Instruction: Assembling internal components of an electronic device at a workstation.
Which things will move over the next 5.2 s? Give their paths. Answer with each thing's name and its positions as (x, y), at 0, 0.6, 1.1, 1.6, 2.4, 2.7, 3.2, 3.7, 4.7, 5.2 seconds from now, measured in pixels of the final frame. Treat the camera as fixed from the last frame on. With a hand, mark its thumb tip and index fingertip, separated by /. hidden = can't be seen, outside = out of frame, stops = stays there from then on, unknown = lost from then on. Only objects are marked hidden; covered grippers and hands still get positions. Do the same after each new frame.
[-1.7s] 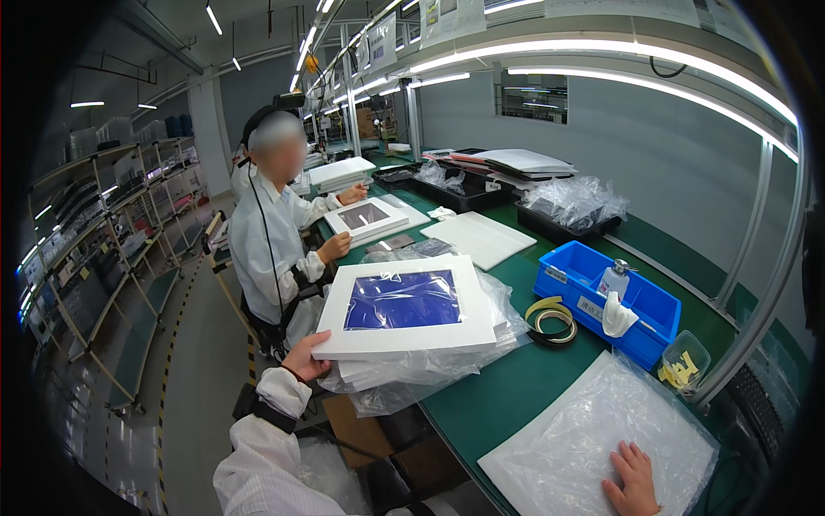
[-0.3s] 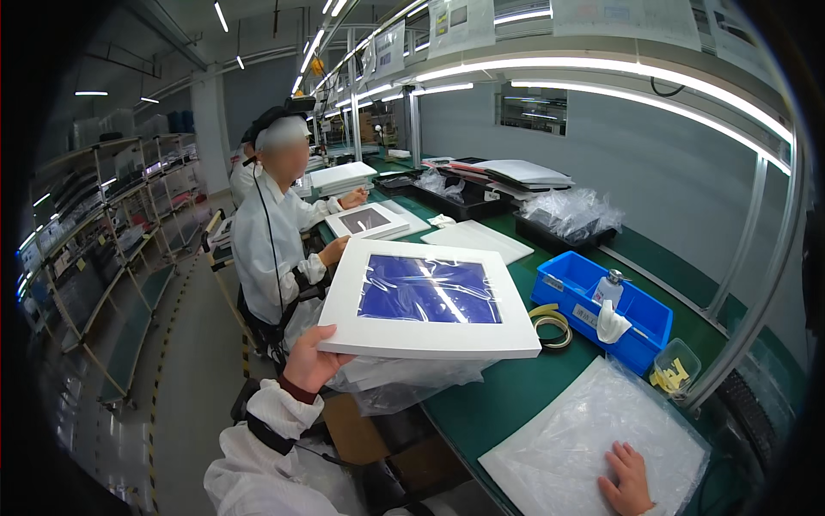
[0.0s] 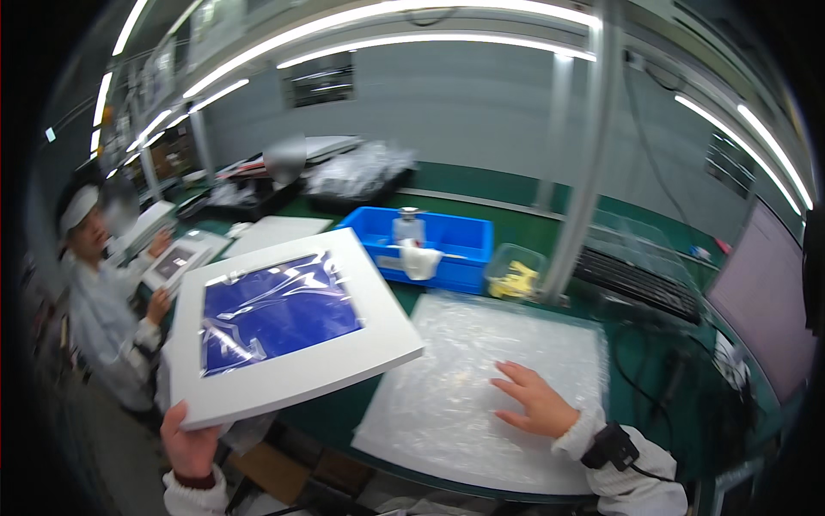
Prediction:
white-framed display panel: (284, 320) (479, 372) (497, 390) (490, 395) (506, 390) (505, 389) (498, 389) (499, 389) (501, 391) (542, 386)
left hand: (179, 404)/(193, 378) (346, 404)/(367, 395) (392, 429)/(404, 417) (387, 435)/(402, 419) (420, 431)/(431, 410) (426, 427)/(438, 408) (427, 426)/(442, 410) (425, 425)/(440, 409) (426, 428)/(444, 406) (413, 417)/(461, 385)
right hand: (501, 413)/(495, 383) (714, 382)/(725, 364) (724, 349)/(737, 327) (731, 357)/(743, 337) (695, 342)/(700, 310) (598, 405)/(588, 377) (531, 473)/(519, 452) (535, 471)/(518, 445) (546, 459)/(530, 441) (667, 411)/(674, 394)

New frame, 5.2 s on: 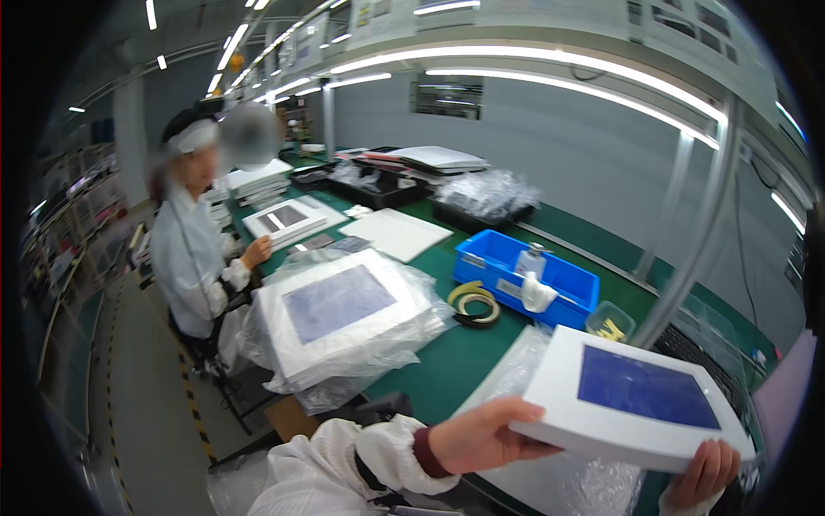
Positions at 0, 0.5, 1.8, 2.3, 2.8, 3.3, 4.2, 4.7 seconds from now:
white-framed display panel: (641, 393) (661, 321) (564, 423) (548, 421) (545, 414) (498, 401) (498, 401) (559, 420)
black back cover: hidden (644, 318) (564, 426) (548, 423) (550, 409) (574, 396) (621, 393) (703, 361)
left hand: (539, 405)/(566, 395) (528, 330)/(523, 309) (490, 420)/(489, 398) (479, 422)/(477, 400) (483, 414)/(475, 399) (537, 388)/(545, 378) (609, 418)/(600, 397) (493, 422)/(493, 395)
right hand: (699, 457)/(709, 439) (746, 321)/(756, 301) (603, 386)/(606, 380) (570, 374)/(577, 373) (579, 353)/(579, 353) (608, 345)/(606, 333) (656, 468)/(653, 449) (730, 422)/(735, 409)

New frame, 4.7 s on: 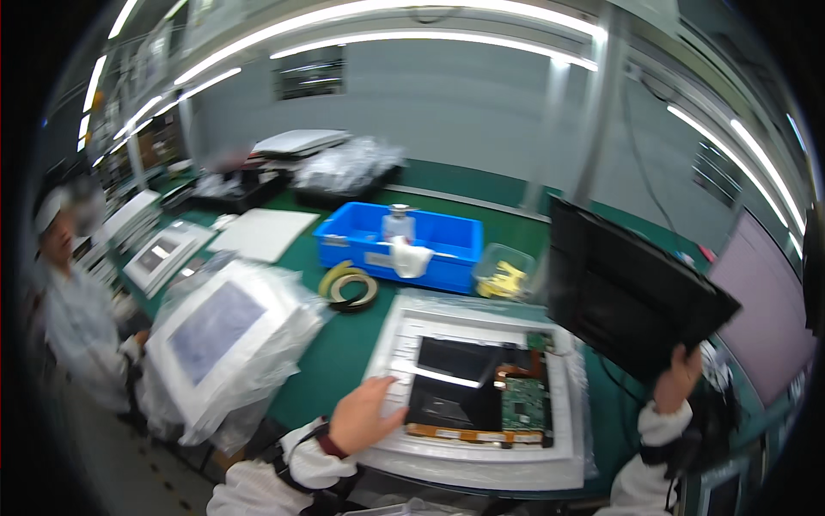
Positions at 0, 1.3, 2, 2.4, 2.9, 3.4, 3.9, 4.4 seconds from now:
white-framed display panel: (474, 391) (459, 402) (459, 401) stops
black back cover: (629, 292) (593, 265) (589, 263) stops
left hand: (403, 411)/(392, 382) (354, 405)/(356, 384) (357, 406)/(359, 385) (364, 404)/(363, 382) (362, 404)/(362, 382) (341, 352)/(343, 340) (323, 261)/(316, 257) (313, 267)/(308, 269)
right hand: (680, 342)/(683, 328) (647, 285)/(641, 275) (646, 278)/(639, 269) (644, 289)/(636, 283) (661, 314)/(658, 305) (576, 377)/(578, 367) (565, 381)/(565, 375) (554, 381)/(555, 375)

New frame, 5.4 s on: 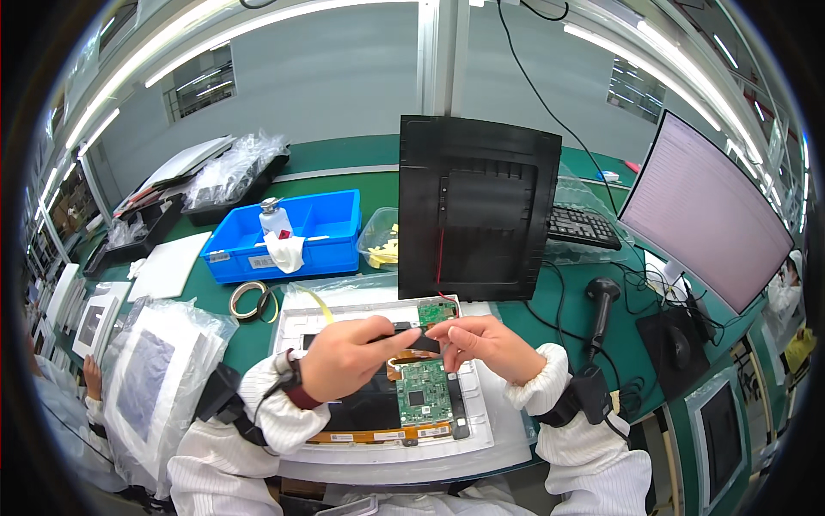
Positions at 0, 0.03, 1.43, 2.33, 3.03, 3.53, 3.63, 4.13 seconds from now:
long yellow-backed black tape strip: (325, 313) (326, 315) (335, 332) stops
left hand: (376, 348)/(405, 329) (382, 351)/(412, 332) (428, 367)/(430, 364) (423, 370)/(421, 371) (426, 373)/(423, 373) (427, 375)/(426, 376) stops
right hand: (447, 337)/(432, 337) (446, 340)/(432, 341) (440, 369)/(439, 361) (435, 370)/(431, 363) (437, 378)/(436, 371) (437, 378)/(436, 373) (437, 379)/(435, 374) (438, 378)/(442, 377)

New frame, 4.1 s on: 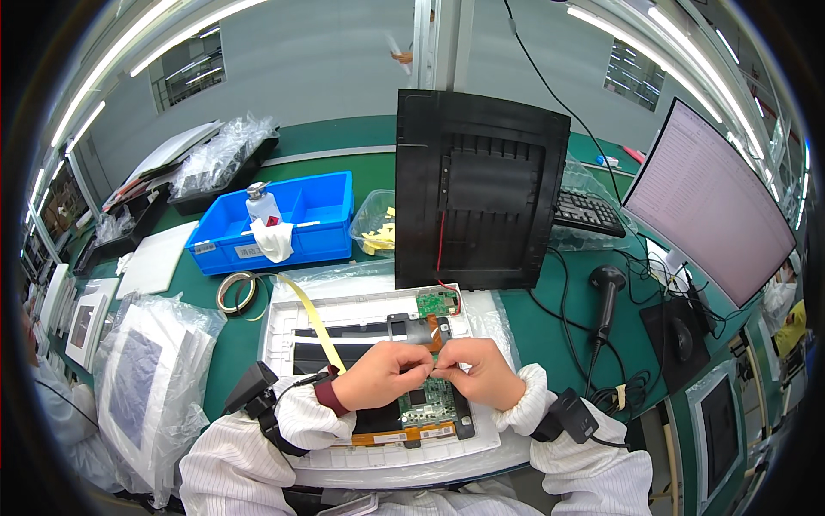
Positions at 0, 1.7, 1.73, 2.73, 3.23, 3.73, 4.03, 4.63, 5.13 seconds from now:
long yellow-backed black tape strip: (320, 330) (244, 282) stops
small piece of black tape: hidden (429, 395) (429, 395) (424, 386) (428, 386) (449, 349) (445, 346) (447, 344) (438, 347)
left hand: (429, 372)/(426, 376) (421, 399)/(422, 397) (421, 399)/(422, 397) (418, 393)/(418, 389) (419, 395)/(419, 389) (361, 235)/(358, 235) (365, 225)/(370, 227) (416, 336)/(420, 325) (420, 347)/(421, 342)
right hand: (439, 374)/(443, 373) (432, 393)/(434, 387) (432, 394)/(434, 387) (432, 394)/(432, 387) (433, 392)/(433, 386) (455, 349)/(448, 350) (452, 348)/(447, 351) (457, 341)/(448, 346) (457, 348)/(447, 353)

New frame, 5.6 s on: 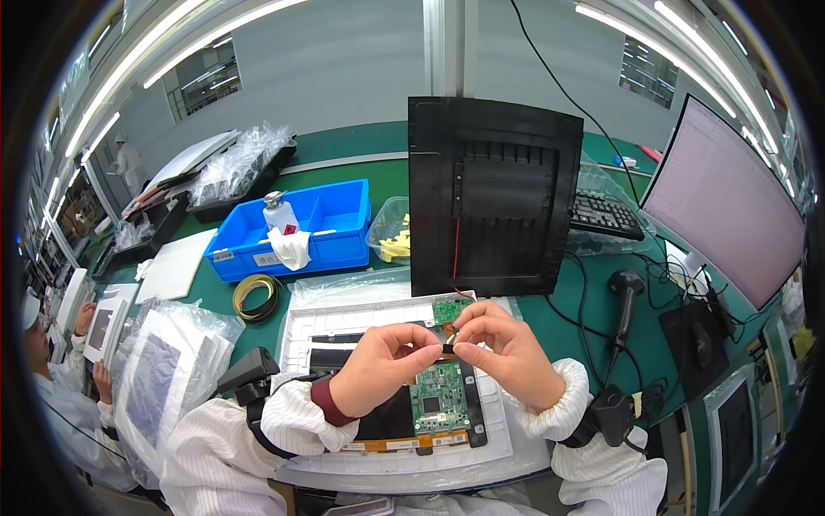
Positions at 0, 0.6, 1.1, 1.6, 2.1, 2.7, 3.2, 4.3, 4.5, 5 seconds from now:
small piece of black tape: (447, 348) (440, 326) (444, 324) (444, 325) (447, 323) (453, 320) (450, 322) (448, 325) (446, 328) (453, 326)
left hand: (436, 352)/(439, 355) (426, 339)/(430, 333) (429, 341)/(434, 333) (429, 340)/(434, 332) (434, 342)/(440, 328) (444, 345)/(447, 321) (436, 348)/(441, 324) (436, 344)/(441, 328) (400, 321)/(401, 312) (245, 295)/(242, 293)
right hand: (459, 353)/(459, 346) (450, 315)/(457, 315) (451, 319)/(457, 317) (452, 319)/(458, 317) (452, 318)/(458, 317) (463, 314)/(460, 307) (468, 336)/(457, 324) (467, 335)/(455, 325) (468, 334)/(457, 331) (474, 330)/(467, 326)

